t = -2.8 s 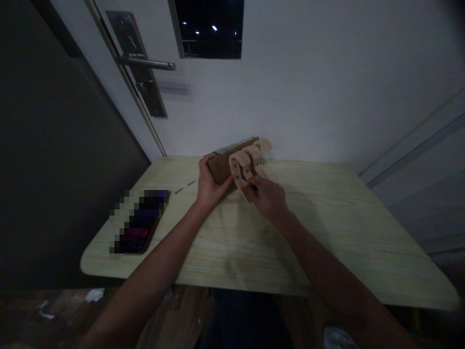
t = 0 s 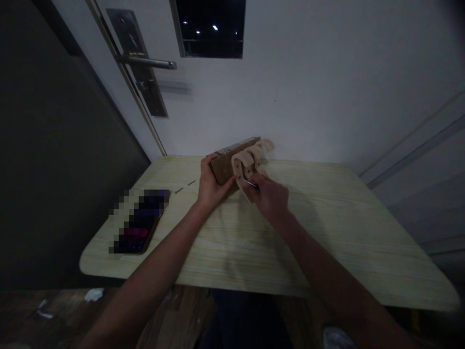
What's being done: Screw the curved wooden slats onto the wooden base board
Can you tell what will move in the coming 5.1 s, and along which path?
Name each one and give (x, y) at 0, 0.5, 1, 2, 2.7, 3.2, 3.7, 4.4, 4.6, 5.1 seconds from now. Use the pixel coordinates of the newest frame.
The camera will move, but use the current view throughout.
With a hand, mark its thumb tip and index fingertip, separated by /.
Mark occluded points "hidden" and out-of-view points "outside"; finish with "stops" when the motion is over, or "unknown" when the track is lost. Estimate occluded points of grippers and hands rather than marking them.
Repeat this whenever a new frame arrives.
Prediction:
wooden base board with curved slats: (238, 166) (238, 166) (238, 166) (238, 165) (237, 165) (235, 166) (230, 170) stops
black-handled screwdriver: (253, 184) (251, 184) (251, 185) (251, 187) (252, 185) (258, 179) (256, 174) (239, 157) (241, 160) (241, 162)
left hand: (238, 179)/(217, 156) (238, 179)/(216, 156) (238, 179)/(216, 156) (237, 180)/(217, 156) (238, 179)/(216, 156) (231, 174)/(211, 155) (224, 171)/(205, 154) stops
right hand: (244, 181)/(249, 184) (247, 183)/(249, 185) (246, 183)/(249, 182) (246, 184)/(247, 184) (246, 183)/(248, 185) (255, 180)/(253, 178) (247, 175)/(249, 173) (237, 158)/(235, 150) (238, 161)/(237, 153) (238, 164)/(237, 157)

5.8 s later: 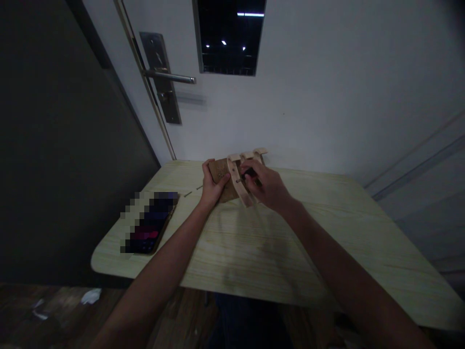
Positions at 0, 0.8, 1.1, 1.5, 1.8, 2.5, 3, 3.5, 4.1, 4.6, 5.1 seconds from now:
black-handled screwdriver: (248, 174) (246, 172) (245, 167) (237, 164) (241, 167) stops
right hand: (247, 178)/(239, 170) (249, 173)/(237, 159) (242, 165)/(239, 161) (238, 161)/(227, 155) (244, 163)/(230, 160) (237, 158)/(241, 160) (243, 160)/(231, 152) (244, 157)/(235, 150) (246, 158)/(240, 154) stops

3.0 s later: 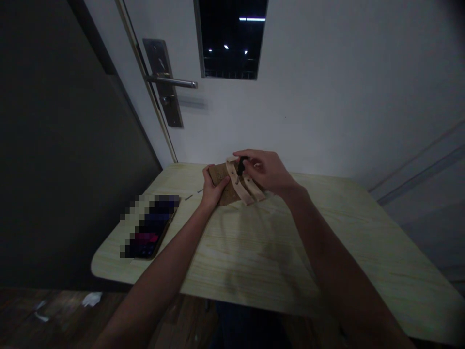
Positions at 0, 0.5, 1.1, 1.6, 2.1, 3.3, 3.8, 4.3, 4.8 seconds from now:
left hand: (229, 178)/(214, 167) (230, 178)/(214, 167) (229, 179)/(214, 168) (229, 178)/(214, 168) (229, 179)/(214, 168) (230, 178)/(214, 166) (240, 186)/(214, 161) stops
right hand: (245, 163)/(233, 155) (246, 160)/(237, 153) (248, 161)/(241, 157) (246, 162)/(242, 157) (247, 162)/(243, 161) (239, 165)/(250, 166) (239, 165)/(239, 161) (237, 161)/(236, 165) (243, 167)/(236, 163)

